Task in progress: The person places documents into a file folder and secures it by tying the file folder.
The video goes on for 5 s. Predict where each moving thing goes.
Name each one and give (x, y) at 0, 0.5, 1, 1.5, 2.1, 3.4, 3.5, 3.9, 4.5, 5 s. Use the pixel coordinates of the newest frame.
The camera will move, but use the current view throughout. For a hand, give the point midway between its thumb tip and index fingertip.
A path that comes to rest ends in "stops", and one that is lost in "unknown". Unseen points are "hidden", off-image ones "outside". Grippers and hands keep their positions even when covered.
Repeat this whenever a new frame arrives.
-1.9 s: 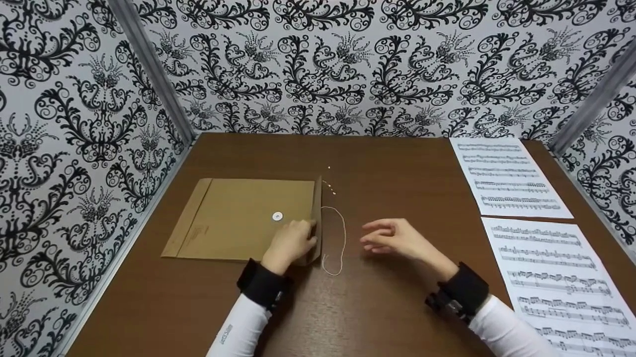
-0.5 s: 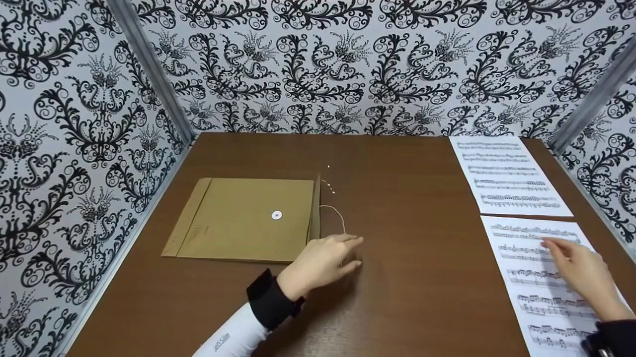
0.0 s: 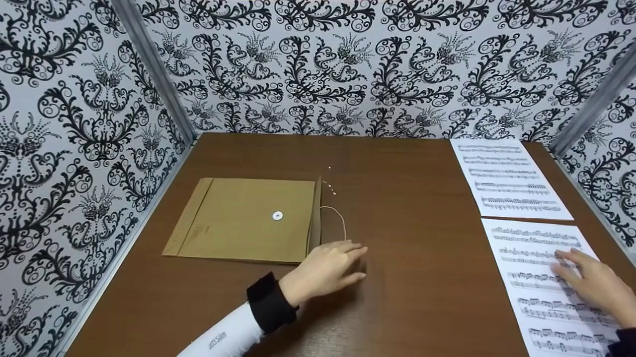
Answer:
white sheet of music: (556, 286) (556, 286) (548, 287) (523, 285) (481, 280) (419, 264) (417, 263) (407, 259) (399, 258) (398, 258)
right hand: (561, 259) (553, 266) (544, 275) (518, 272) (478, 268) (413, 252) (412, 252) (403, 249) (396, 247) (405, 236)

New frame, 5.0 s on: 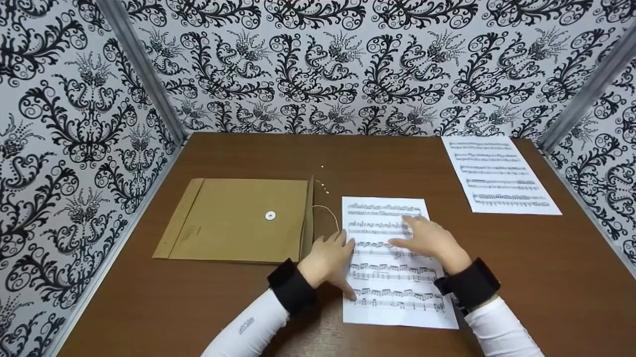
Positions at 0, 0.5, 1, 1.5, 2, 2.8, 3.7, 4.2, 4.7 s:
white sheet of music: (392, 256) (392, 256) (391, 256) (392, 256) (393, 254) (394, 251) (399, 233) (408, 220) (405, 216)
left hand: (355, 271) (355, 270) (355, 270) (356, 270) (355, 271) (355, 271) (352, 271) (355, 254) (355, 229)
right hand: (398, 233) (417, 225) (421, 224) (424, 220) (428, 218) (419, 223) (433, 208) (442, 201) (441, 200)

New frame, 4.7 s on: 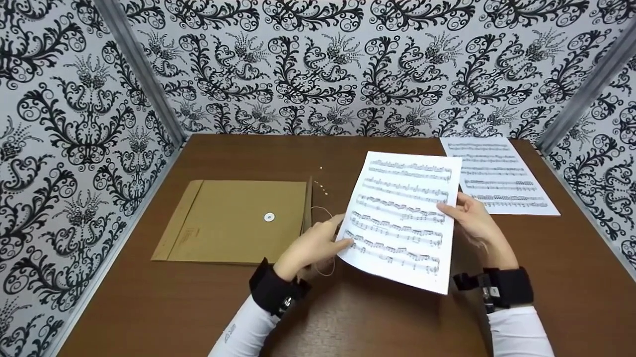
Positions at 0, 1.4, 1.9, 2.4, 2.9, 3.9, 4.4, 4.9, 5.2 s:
white sheet of music: (403, 217) (384, 209) (378, 214) (372, 221) (372, 221) (376, 199) (376, 196) (364, 198) (363, 200)
left hand: (354, 230) (329, 212) (320, 216) (316, 218) (316, 219) (322, 201) (329, 201) (320, 197) (318, 197)

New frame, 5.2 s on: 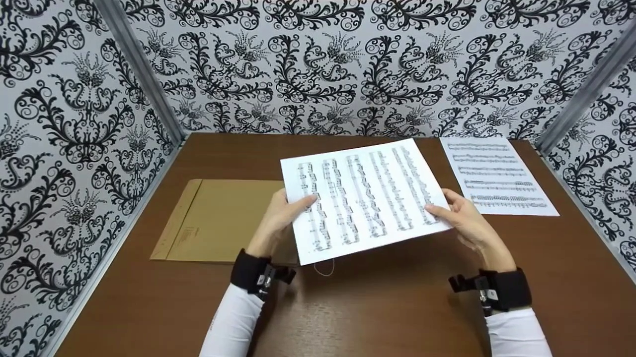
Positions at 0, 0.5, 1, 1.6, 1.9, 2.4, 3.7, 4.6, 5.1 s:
white sheet of music: (363, 200) (366, 215) (370, 221) (370, 222) (369, 220) (368, 212) stops
left hand: (318, 196) (319, 207) (324, 210) (323, 212) (317, 209) (300, 206) (310, 232) (318, 232) (316, 233)
right hand: (428, 203) (424, 208) (424, 211) (420, 218) (417, 219) (411, 212) (411, 203) (406, 198) (402, 196)

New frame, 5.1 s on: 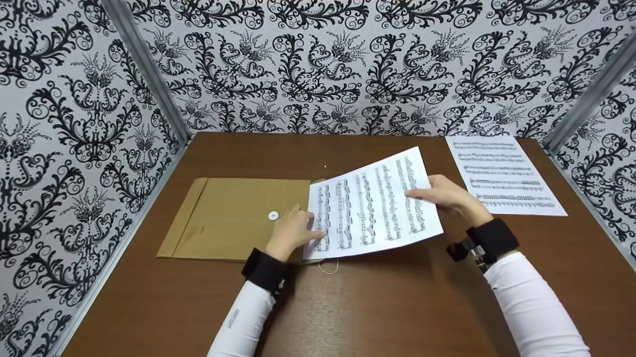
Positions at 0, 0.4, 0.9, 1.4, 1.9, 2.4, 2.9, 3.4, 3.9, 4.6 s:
white sheet of music: (371, 208) (369, 207) (369, 208) (367, 208) (363, 210) (352, 212) (348, 213) (341, 214) (347, 215) (340, 218)
left hand: (320, 232) (311, 230) (302, 229) stops
right hand: (407, 196) (406, 199) (407, 203) (407, 205) (405, 210) (397, 213) (393, 217) (386, 218) (375, 218) (358, 218)

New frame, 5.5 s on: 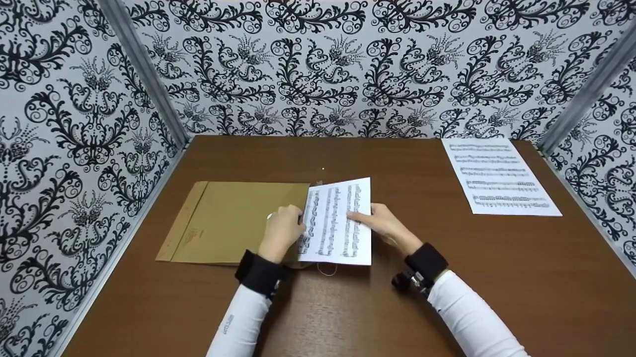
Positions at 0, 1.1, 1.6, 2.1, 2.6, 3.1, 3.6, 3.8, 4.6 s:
white sheet of music: (336, 222) (336, 221) (330, 220) (325, 220) (321, 220) (319, 221) stops
right hand: (349, 216) (364, 224) (354, 222) (341, 220) (335, 219) (330, 221) stops

